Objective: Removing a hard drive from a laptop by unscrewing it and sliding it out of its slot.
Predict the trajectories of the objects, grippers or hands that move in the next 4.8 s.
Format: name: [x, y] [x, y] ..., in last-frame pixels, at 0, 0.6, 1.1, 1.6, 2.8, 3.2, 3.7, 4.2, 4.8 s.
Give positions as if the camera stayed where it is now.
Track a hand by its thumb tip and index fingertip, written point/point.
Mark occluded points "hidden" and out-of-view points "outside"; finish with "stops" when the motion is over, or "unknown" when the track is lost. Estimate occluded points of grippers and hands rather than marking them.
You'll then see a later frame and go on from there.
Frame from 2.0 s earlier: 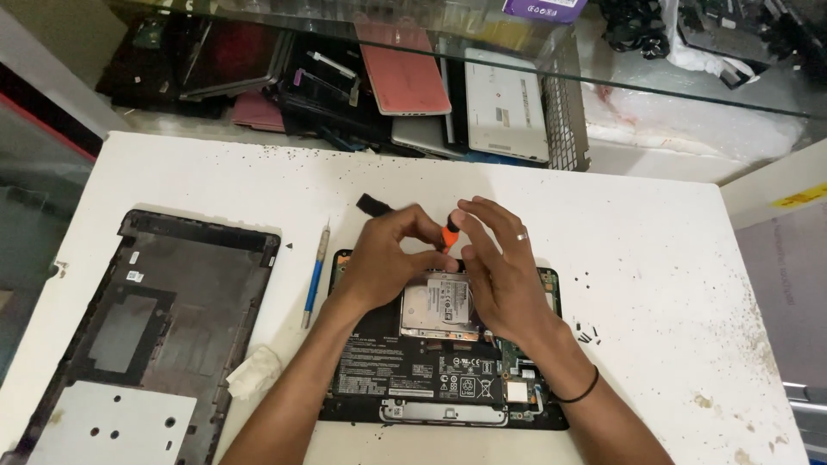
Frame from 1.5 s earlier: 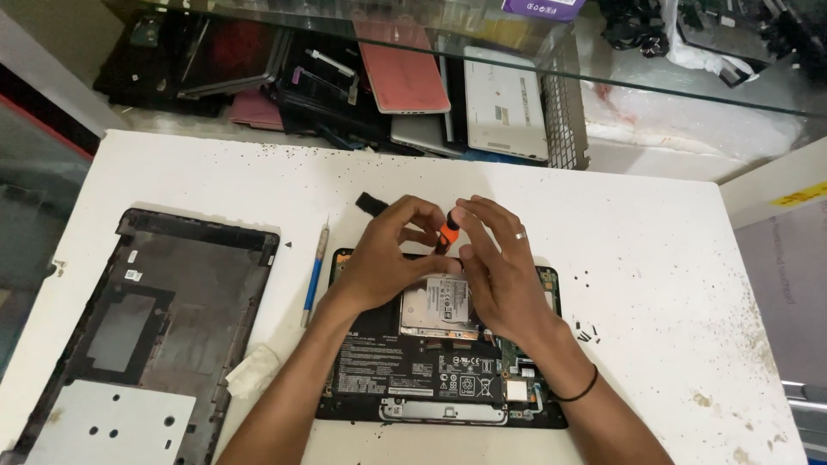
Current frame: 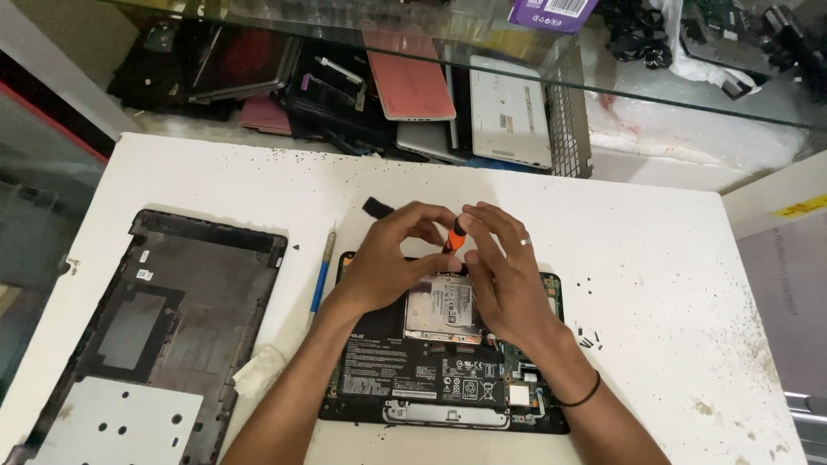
left hand: [463, 267]/[457, 222] [459, 253]/[462, 222] [457, 262]/[452, 236] [443, 262]/[457, 257] [451, 258]/[461, 223] [454, 263]/[459, 235] [451, 263]/[462, 253] [461, 267]/[458, 246] [461, 271]/[460, 243]
right hand: [473, 254]/[462, 212] [475, 256]/[464, 212] [469, 259]/[459, 212] [459, 265]/[451, 220] [473, 261]/[463, 218] [469, 264]/[458, 222] [468, 265]/[459, 220] [474, 259]/[469, 215] [474, 263]/[470, 218]

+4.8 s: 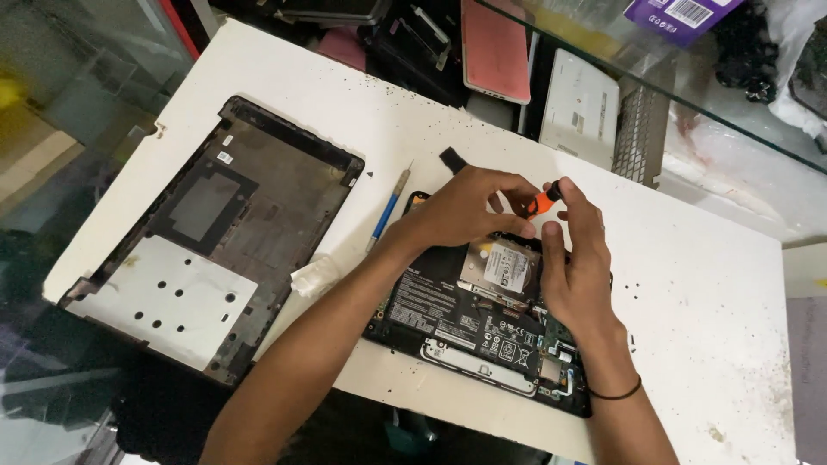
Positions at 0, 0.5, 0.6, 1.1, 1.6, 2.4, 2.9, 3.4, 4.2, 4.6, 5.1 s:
left hand: [537, 234]/[541, 208] [536, 229]/[538, 209] [525, 218]/[540, 209] [538, 231]/[543, 203] [539, 239]/[538, 212] [529, 231]/[528, 209] [522, 238]/[517, 210] [378, 366]/[385, 332] [376, 370]/[390, 345] [368, 375]/[392, 345] [359, 363]/[387, 338]
right hand: [555, 229]/[567, 182] [551, 228]/[569, 180] [552, 228]/[571, 178] [551, 228]/[570, 180] [556, 227]/[575, 180] [548, 228]/[568, 181] [538, 231]/[567, 187] [541, 240]/[572, 199] [544, 237]/[576, 195] stops

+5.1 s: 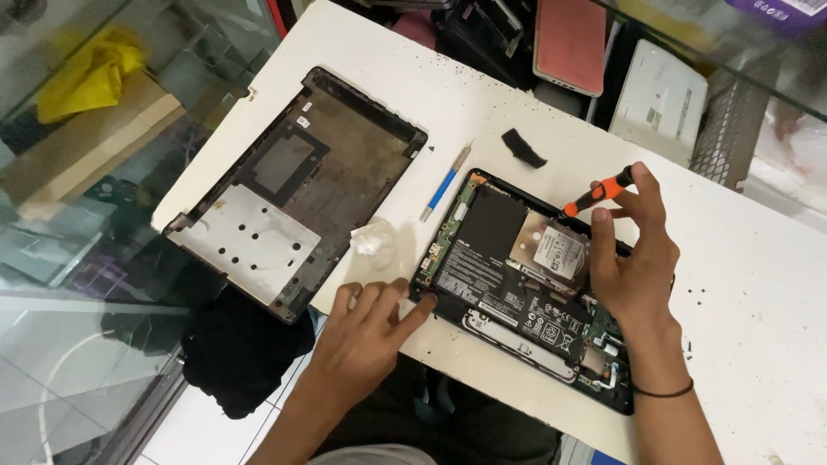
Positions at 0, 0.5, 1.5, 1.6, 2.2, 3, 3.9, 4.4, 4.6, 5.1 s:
orange and black screwdriver: [598, 194] [616, 192] [662, 186] [698, 187] outside outside [654, 201] outside stops
tiny black screw: hidden hidden [577, 206] [586, 211] [642, 242] [712, 282] stops
left hand: [399, 317]/[428, 297] [508, 211]/[544, 197] [579, 212]/[577, 211] [580, 206]/[575, 208] [710, 275]/[707, 271] [677, 216]/[675, 213] [582, 215]/[569, 212] [665, 262]/[664, 257] [729, 272]/[714, 275] [733, 278]/[716, 283]
right hand: [603, 215]/[642, 174] [607, 206]/[676, 167] [649, 201]/[734, 171] [688, 194]/[783, 176] outside outside [627, 209]/[666, 167] outside outside outside

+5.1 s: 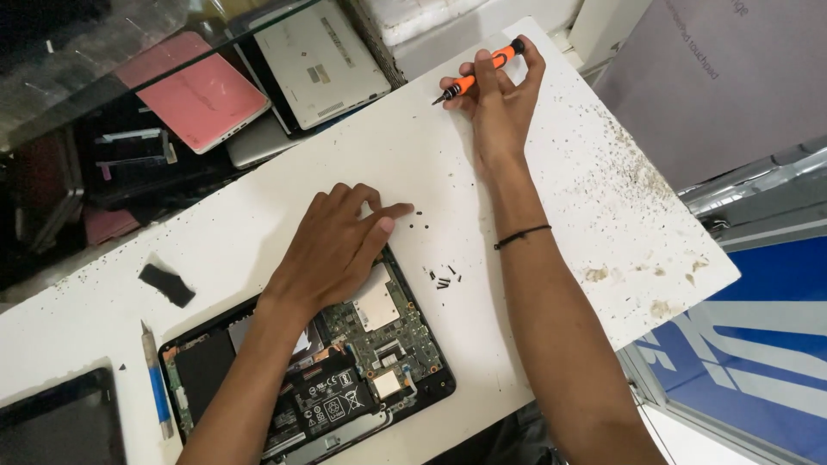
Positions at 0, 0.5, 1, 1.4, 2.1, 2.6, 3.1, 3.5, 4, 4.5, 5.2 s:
orange and black screwdriver: [481, 72] [481, 73] [481, 70] [483, 70] [475, 67] [289, 168] [253, 257] [253, 257] [263, 250] [246, 277] [263, 274]
left hand: [384, 221]/[411, 208] [388, 221]/[417, 213] [387, 223]/[418, 215] [361, 215]/[401, 208] [248, 315]/[252, 298] [257, 324]/[249, 304] [260, 339]/[247, 307] stops
right hand: [482, 51]/[515, 37] [484, 51]/[514, 39] [482, 52]/[513, 39] [484, 50]/[513, 40] [457, 58]/[508, 40] [292, 195]/[276, 99] [264, 283]/[236, 216] [265, 282]/[237, 221] [274, 277]/[248, 214] [255, 297]/[215, 251] [269, 300]/[242, 249]

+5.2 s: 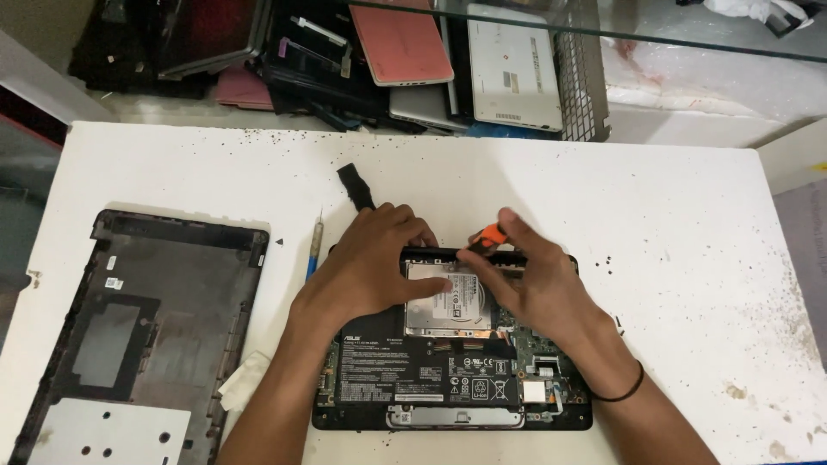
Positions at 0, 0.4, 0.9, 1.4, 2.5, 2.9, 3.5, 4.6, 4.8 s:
orange and black screwdriver: [487, 239] [481, 232] [469, 242] [479, 233] [477, 237] [487, 236] [483, 235] [484, 231] [479, 238]
left hand: [445, 289]/[430, 254] [470, 244]/[474, 198] [489, 233]/[492, 215] [483, 234]/[496, 220] [504, 252]/[480, 227] [495, 246]/[488, 230] [495, 253]/[504, 216] [481, 241]/[499, 212] [498, 268]/[464, 232]
right hand: [470, 263]/[488, 208] [480, 254]/[480, 206] [517, 239]/[473, 221] [527, 241]/[480, 229] [534, 244]/[484, 224] [535, 243]/[493, 223] [534, 240]/[491, 218] [530, 238]/[496, 214] [524, 240]/[490, 220]

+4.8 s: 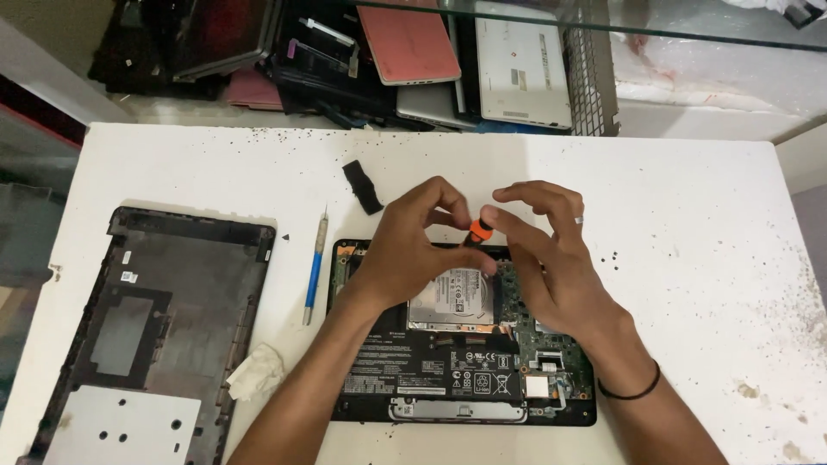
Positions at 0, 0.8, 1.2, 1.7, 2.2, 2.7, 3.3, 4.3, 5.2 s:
left hand: [496, 262]/[463, 226] [476, 233]/[498, 205] [484, 250]/[498, 212] [468, 238]/[491, 236] [494, 259]/[453, 232] [483, 258]/[496, 215] [469, 239]/[487, 234] [476, 245]/[494, 235] [484, 251]/[483, 240]

